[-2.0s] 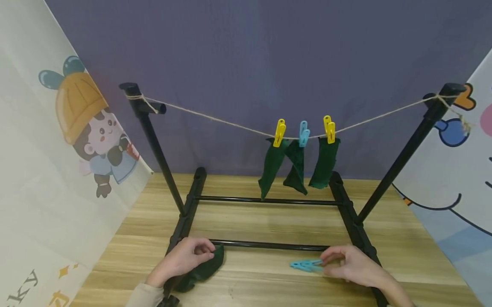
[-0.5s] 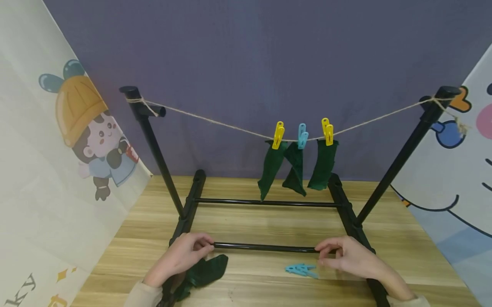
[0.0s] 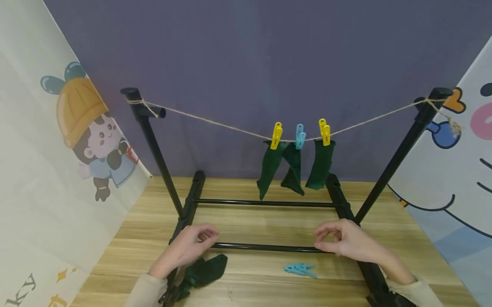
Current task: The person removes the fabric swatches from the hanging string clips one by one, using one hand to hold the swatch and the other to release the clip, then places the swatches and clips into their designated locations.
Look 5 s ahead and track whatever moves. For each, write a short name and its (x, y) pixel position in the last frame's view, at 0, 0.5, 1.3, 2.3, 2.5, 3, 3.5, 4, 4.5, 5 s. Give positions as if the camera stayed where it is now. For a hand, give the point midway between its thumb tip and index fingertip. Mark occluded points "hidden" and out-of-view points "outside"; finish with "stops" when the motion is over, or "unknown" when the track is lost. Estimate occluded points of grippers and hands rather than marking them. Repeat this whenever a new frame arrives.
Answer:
left hand: (219, 238) (227, 229) (238, 220) (251, 194) (254, 191) (258, 183) (263, 171) (269, 159) (273, 154) (278, 155)
right hand: (318, 243) (317, 225) (310, 210) (298, 185) (296, 179) (293, 163) (288, 137) (283, 121) (278, 125) (278, 128)

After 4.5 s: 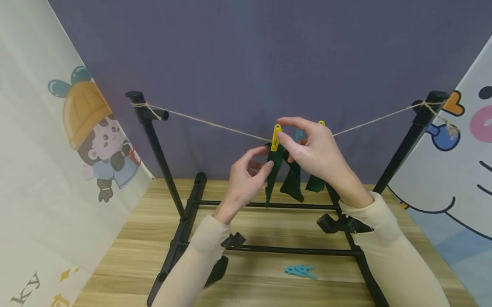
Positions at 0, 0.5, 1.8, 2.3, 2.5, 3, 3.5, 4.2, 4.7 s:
dark green fabric swatch: (273, 172) (273, 174) (271, 171) (269, 171) (267, 174) (260, 177) (258, 179) (253, 187) (245, 191)
yellow clothespin: (276, 137) (276, 140) (279, 138) (284, 129) (286, 129) (284, 140) (281, 149) (283, 167) (285, 179)
left hand: (273, 155) (278, 157) (273, 158) (269, 161) (268, 165) (262, 169) (260, 171) (255, 178) (246, 182)
right hand: (278, 127) (278, 130) (284, 130) (290, 122) (293, 123) (293, 139) (291, 149) (293, 165) (294, 177)

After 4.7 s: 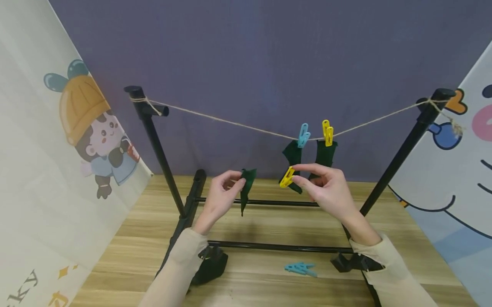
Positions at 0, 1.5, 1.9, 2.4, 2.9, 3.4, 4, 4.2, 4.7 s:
dark green fabric swatch: (246, 189) (236, 213) (237, 216) (233, 219) (228, 221) (224, 229) (214, 242) (210, 249) (211, 265)
yellow clothespin: (287, 177) (298, 201) (302, 207) (305, 212) (309, 222) (312, 229) (316, 238) (317, 243) (317, 258)
left hand: (247, 180) (235, 197) (233, 205) (228, 210) (222, 212) (220, 218) (216, 230) (214, 235) (216, 253)
right hand: (296, 175) (308, 197) (312, 203) (315, 209) (318, 217) (319, 224) (324, 233) (324, 238) (325, 257)

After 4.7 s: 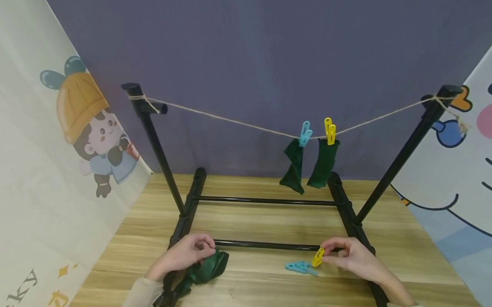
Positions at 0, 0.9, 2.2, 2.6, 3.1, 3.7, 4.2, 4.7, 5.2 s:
dark green fabric swatch: (211, 264) (213, 270) (211, 277) stops
yellow clothespin: (318, 258) (317, 267) stops
left hand: (216, 252) (216, 263) (216, 246) (219, 239) (224, 232) (232, 222) (238, 217) (245, 210) (256, 200)
right hand: (326, 256) (330, 272) (327, 258) (327, 249) (325, 236) (325, 225) (326, 213) (322, 203) (325, 186)

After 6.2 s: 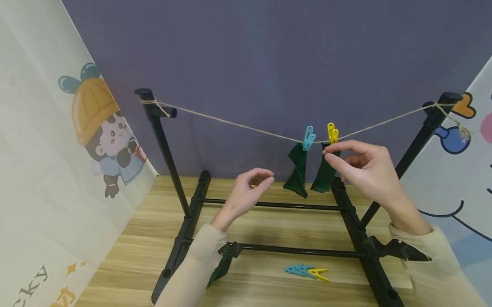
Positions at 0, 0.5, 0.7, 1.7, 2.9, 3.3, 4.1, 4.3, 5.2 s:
dark green fabric swatch: (298, 171) (298, 171) (298, 171) (297, 172) (297, 169) (289, 175) (284, 179) (283, 179) (281, 187)
light blue clothespin: (309, 138) (309, 138) (309, 138) (308, 138) (310, 135) (315, 128) (321, 128) (317, 128) (310, 149)
left hand: (276, 179) (285, 172) (288, 170) (302, 160) (297, 157) (293, 159) (287, 163) (287, 164) (286, 172)
right hand: (331, 156) (327, 138) (326, 133) (312, 131) (320, 128) (327, 120) (334, 120) (330, 125) (324, 149)

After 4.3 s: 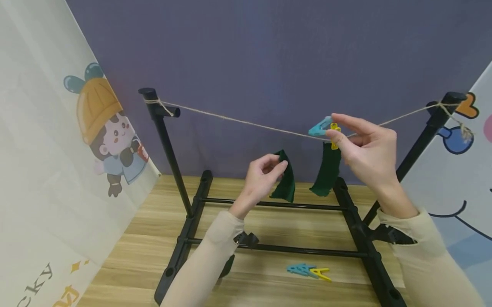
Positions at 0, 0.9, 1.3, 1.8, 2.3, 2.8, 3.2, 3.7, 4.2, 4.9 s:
dark green fabric swatch: (285, 178) (283, 186) (282, 189) (281, 194) (278, 200) (276, 206) (274, 209) (267, 219) (261, 229) (254, 240)
light blue clothespin: (320, 128) (313, 149) (310, 157) (306, 168) (302, 176) (301, 184) (304, 191) (306, 202) (308, 212) (313, 222)
left hand: (289, 163) (288, 171) (287, 174) (286, 178) (281, 185) (280, 191) (276, 196) (267, 205) (261, 213) (256, 227)
right hand: (333, 125) (326, 149) (322, 157) (318, 168) (313, 176) (312, 184) (314, 191) (315, 201) (317, 211) (321, 219)

